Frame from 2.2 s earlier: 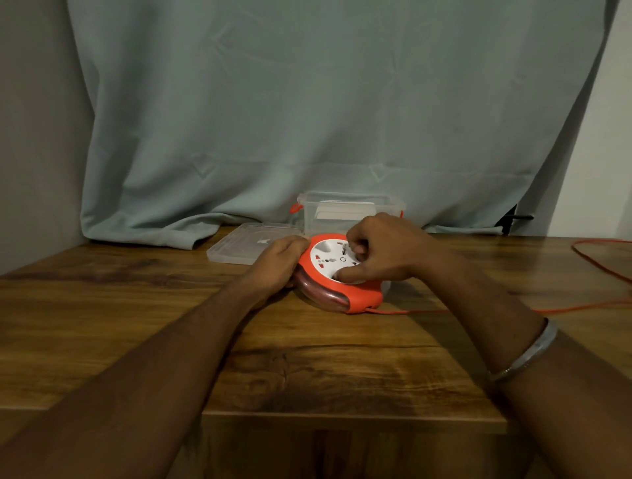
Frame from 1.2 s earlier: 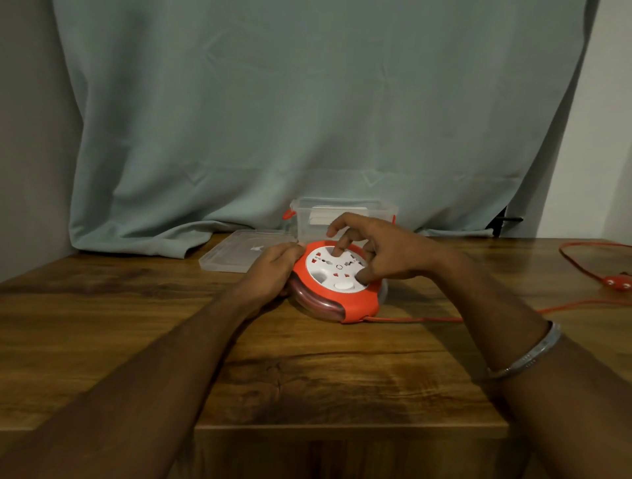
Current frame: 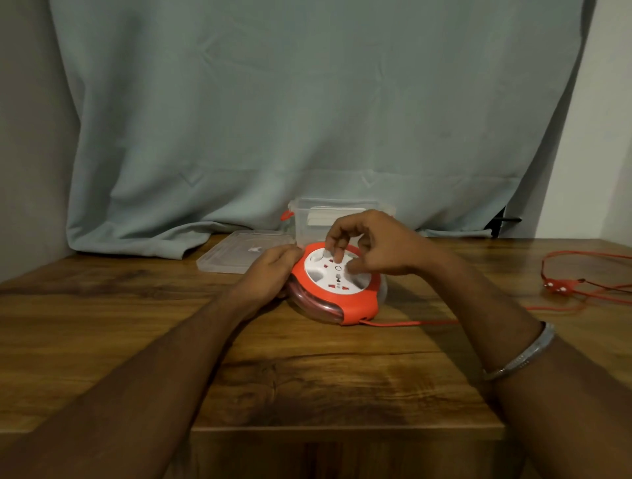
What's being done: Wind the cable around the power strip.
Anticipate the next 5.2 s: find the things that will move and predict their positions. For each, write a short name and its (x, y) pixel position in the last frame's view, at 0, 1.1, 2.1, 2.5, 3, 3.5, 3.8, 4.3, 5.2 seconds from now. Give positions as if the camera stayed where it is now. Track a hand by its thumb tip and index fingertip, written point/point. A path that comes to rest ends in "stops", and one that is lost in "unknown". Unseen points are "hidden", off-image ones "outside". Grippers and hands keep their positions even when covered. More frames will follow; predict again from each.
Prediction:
right hand: (350, 272)/(333, 252) (323, 275)/(356, 270) (337, 289)/(350, 253) (318, 271)/(357, 275) (359, 280)/(332, 245) (337, 287)/(349, 266) (325, 280)/(357, 272) (335, 269)/(333, 262) (326, 282)/(350, 263)

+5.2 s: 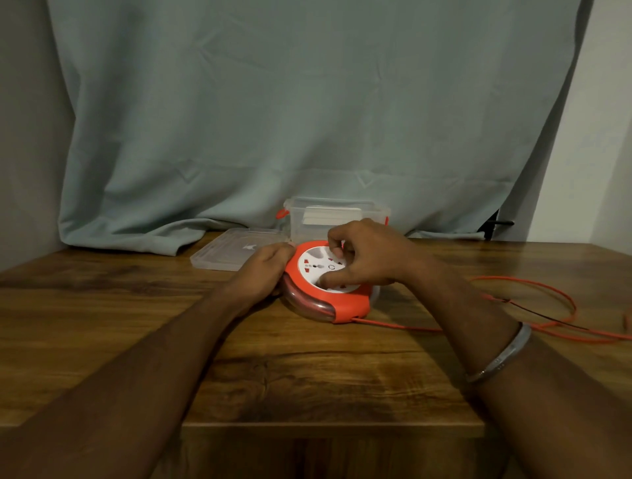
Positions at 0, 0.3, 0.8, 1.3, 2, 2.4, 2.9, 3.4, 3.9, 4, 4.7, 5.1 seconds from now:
right hand: (320, 280)/(344, 262) (307, 266)/(341, 277) (348, 282)/(326, 242) (324, 286)/(330, 249) (302, 265)/(337, 270) (350, 279)/(329, 246) (327, 284)/(348, 265) (308, 267)/(334, 279) (352, 280)/(350, 268) (350, 282)/(357, 264) (305, 270)/(339, 281) (351, 277)/(338, 260)

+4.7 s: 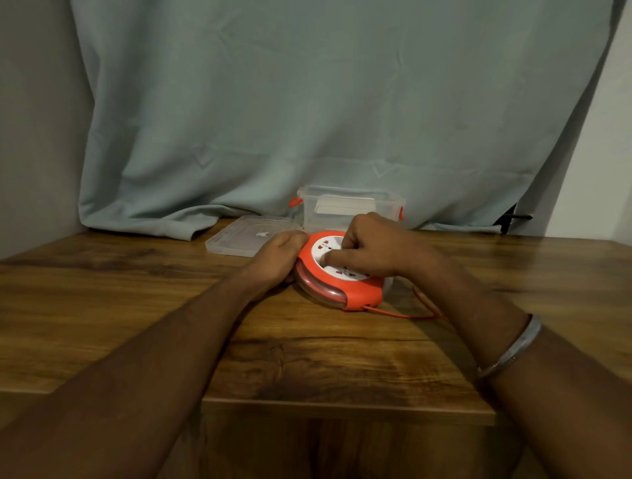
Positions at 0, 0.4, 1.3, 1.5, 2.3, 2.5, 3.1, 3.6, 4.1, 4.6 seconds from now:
right hand: (319, 256)/(354, 269) (366, 266)/(353, 248) (341, 273)/(373, 260) (324, 262)/(368, 261) (352, 252)/(361, 251) (359, 285)/(372, 277) (405, 264)/(402, 251) (365, 255)/(354, 232) (359, 274)/(350, 230) (333, 269)/(368, 258)

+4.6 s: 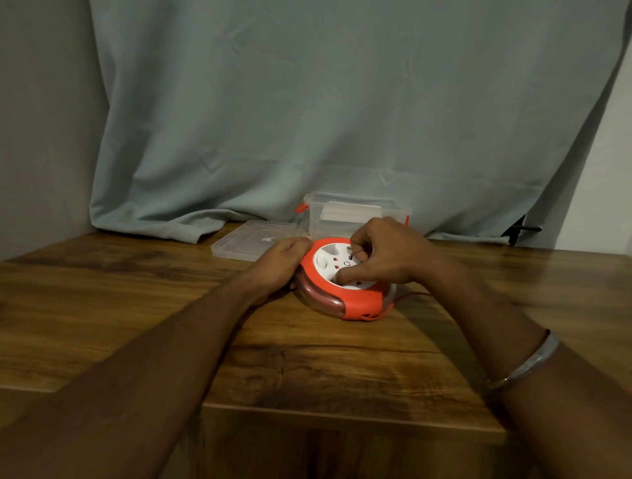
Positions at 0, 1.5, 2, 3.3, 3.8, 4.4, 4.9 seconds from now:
left hand: (309, 236)/(322, 256) (322, 239)/(329, 251) (319, 242)/(330, 252) (313, 238)/(318, 240) (312, 239)/(321, 244) (312, 236)/(320, 244) (317, 241)/(327, 258)
right hand: (337, 276)/(373, 266) (365, 288)/(363, 240) (332, 275)/(372, 278) (355, 285)/(371, 255) (336, 278)/(373, 270) (341, 256)/(341, 236) (370, 282)/(330, 235)

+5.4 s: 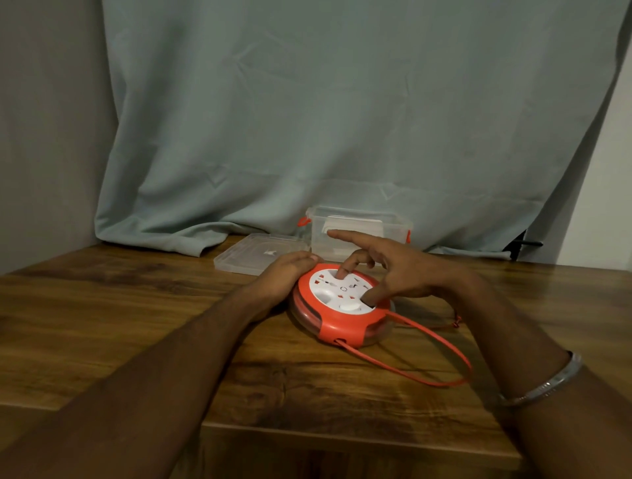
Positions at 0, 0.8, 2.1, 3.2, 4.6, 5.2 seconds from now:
right hand: (370, 300)/(336, 236) (347, 303)/(362, 286) (371, 300)/(344, 258) (339, 302)/(368, 288) (350, 307)/(353, 276) (337, 299)/(368, 291)

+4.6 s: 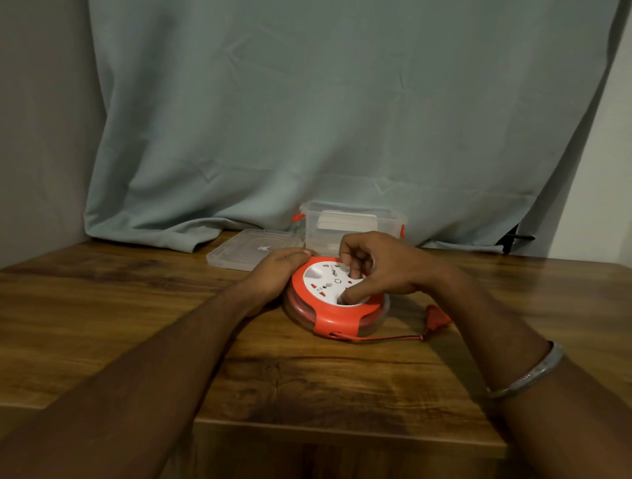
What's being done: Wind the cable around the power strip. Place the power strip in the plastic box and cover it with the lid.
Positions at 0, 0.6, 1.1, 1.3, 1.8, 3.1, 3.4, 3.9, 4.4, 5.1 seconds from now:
orange and white power strip reel with cable: (336, 296) (337, 297) (338, 295) (338, 296) (335, 294) (336, 296) (342, 301) (355, 346) stops
left hand: (308, 250)/(324, 256) (308, 250)/(324, 257) (307, 251)/(325, 260) (309, 250)/(326, 258) (304, 247)/(319, 257) (306, 251)/(320, 261) (312, 253)/(324, 267) (337, 287)/(345, 287) (314, 218)/(313, 203) (314, 205)/(301, 195)
right hand: (344, 301)/(346, 270) (330, 293)/(362, 285) (351, 287)/(344, 271) (361, 294)/(338, 262) (344, 296)/(353, 267) (321, 287)/(349, 288) (330, 261)/(345, 266) (339, 289)/(362, 304) (393, 209)/(404, 209) (414, 206)/(417, 209)

